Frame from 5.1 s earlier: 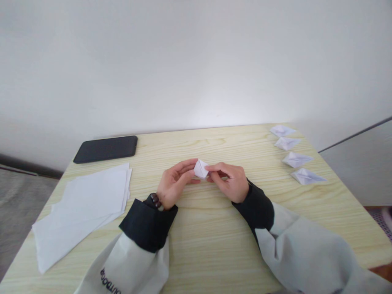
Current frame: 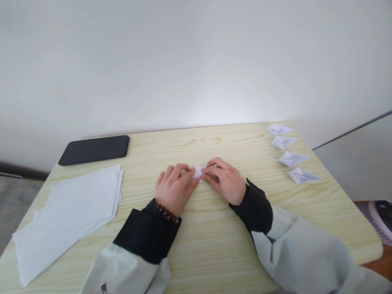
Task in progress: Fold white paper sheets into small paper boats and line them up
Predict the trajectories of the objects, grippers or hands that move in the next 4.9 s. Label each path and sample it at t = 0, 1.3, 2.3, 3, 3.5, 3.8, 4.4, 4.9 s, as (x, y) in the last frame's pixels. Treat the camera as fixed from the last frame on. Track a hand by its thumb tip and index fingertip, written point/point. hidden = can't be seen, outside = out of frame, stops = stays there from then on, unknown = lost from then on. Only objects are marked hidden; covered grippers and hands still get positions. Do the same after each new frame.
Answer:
white folded paper boat: (197, 171) (196, 172) (199, 174) (201, 180) (201, 180) (201, 174) (198, 166) (198, 170)
left hand: (197, 177)/(196, 172) (199, 178)/(192, 169) (198, 179)/(196, 171) (197, 178)/(199, 178) (197, 176)/(199, 179) (192, 173)/(193, 172) (180, 163)/(178, 165) (198, 182)/(192, 169)
right hand: (202, 175)/(201, 173) (203, 176)/(202, 176) (204, 172)/(201, 170) (203, 178)/(202, 179) (206, 178)/(202, 179) (211, 171)/(207, 173) (218, 165)/(214, 163) (215, 166)/(210, 167)

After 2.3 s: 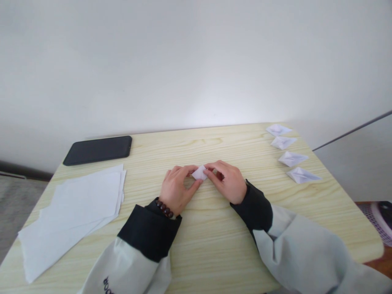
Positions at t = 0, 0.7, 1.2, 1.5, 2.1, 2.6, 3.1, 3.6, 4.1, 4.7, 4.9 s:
left hand: (200, 179)/(198, 170) (199, 177)/(201, 177) (199, 176)/(201, 178) (194, 172)/(194, 171) (182, 162)/(180, 165) (199, 181)/(194, 168) (198, 177)/(199, 178) (199, 177)/(195, 176) (199, 176)/(195, 175) (198, 172)/(192, 165) (197, 172)/(191, 168)
right hand: (205, 172)/(203, 169) (205, 177)/(204, 179) (207, 177)/(204, 178) (213, 170)/(208, 172) (219, 164)/(216, 163) (217, 166)/(211, 166) (216, 168)/(211, 167) (209, 176)/(207, 166) (206, 173)/(206, 175) (207, 171)/(209, 168) (207, 171)/(207, 169)

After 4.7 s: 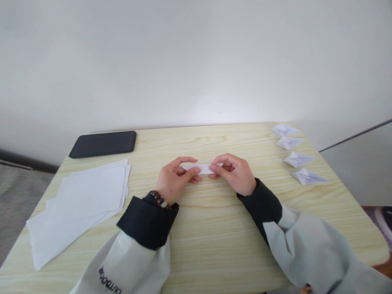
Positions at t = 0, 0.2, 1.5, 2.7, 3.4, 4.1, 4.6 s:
left hand: (202, 169)/(196, 162) (201, 169)/(195, 165) (203, 177)/(206, 173) (202, 175)/(204, 176) (202, 176)/(203, 177) (198, 169)/(197, 171) (201, 175)/(202, 175)
right hand: (211, 168)/(213, 166) (211, 168)/(212, 166) (211, 174)/(206, 173) (209, 174)/(206, 174) (206, 175)/(209, 176) (209, 172)/(212, 174) (208, 177)/(208, 175)

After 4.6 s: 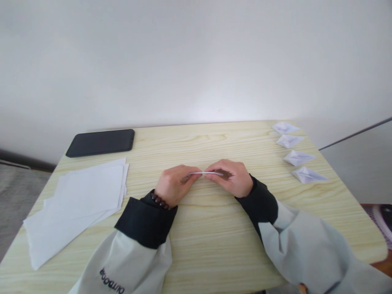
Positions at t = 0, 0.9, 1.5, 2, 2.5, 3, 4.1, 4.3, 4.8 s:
left hand: (200, 174)/(201, 174) (192, 167)/(196, 165) (197, 170)/(199, 168) (200, 176)/(200, 164) (201, 176)/(204, 174) (201, 174)/(202, 165) (197, 173)/(200, 169) (200, 176)/(203, 169) (201, 177)/(203, 172)
right hand: (207, 176)/(207, 174) (216, 164)/(208, 161) (211, 171)/(208, 169) (213, 167)/(209, 161) (209, 175)/(207, 174) (210, 172)/(206, 170) (209, 176)/(208, 178) (209, 175)/(207, 173) (207, 178)/(203, 174)

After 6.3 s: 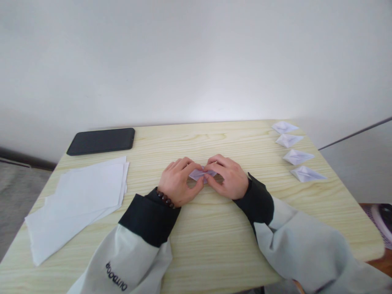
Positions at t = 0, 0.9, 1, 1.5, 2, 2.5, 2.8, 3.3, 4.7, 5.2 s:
white folded paper boat: (203, 174) (203, 174) (203, 174) (203, 173) (202, 171) (205, 169) (205, 167) (203, 168) (202, 167) (202, 164)
left hand: (202, 177)/(202, 171) (201, 177)/(201, 170) (201, 177)/(201, 170) (202, 177)/(201, 170) (201, 175)/(202, 167) (196, 175)/(192, 169) (192, 170)/(195, 168) (191, 168)/(195, 169) (191, 167)/(193, 169) (191, 167)/(191, 164)
right hand: (206, 176)/(203, 172) (205, 178)/(202, 171) (206, 177)/(202, 171) (205, 177)/(202, 170) (209, 173)/(205, 169) (216, 174)/(215, 167) (219, 167)/(214, 166) (216, 166)/(214, 168) (215, 163)/(214, 165) (217, 162)/(215, 161)

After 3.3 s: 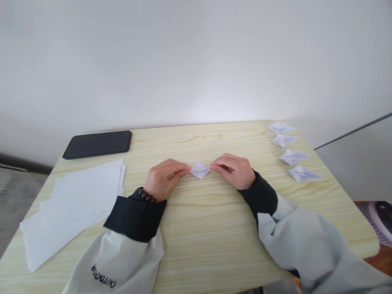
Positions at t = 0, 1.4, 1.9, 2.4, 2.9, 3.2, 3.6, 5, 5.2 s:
white folded paper boat: (200, 170) (199, 168) (199, 166) (205, 163) (215, 165) (244, 179) (297, 190) (312, 194) (312, 194)
left hand: (188, 170)/(192, 171) (188, 169)/(190, 170) (188, 168)/(188, 166) (192, 169)/(194, 165) (201, 176)/(203, 170) (226, 197)/(225, 176) (225, 196)/(228, 177) (152, 186)/(147, 172) (126, 193)/(112, 178)
right hand: (212, 167)/(211, 169) (212, 165)/(211, 167) (214, 163)/(212, 162) (219, 158)/(217, 158) (229, 163)/(226, 163) (263, 180)/(258, 178) (318, 191)/(313, 188) (208, 174)/(203, 173) (203, 171)/(200, 170)

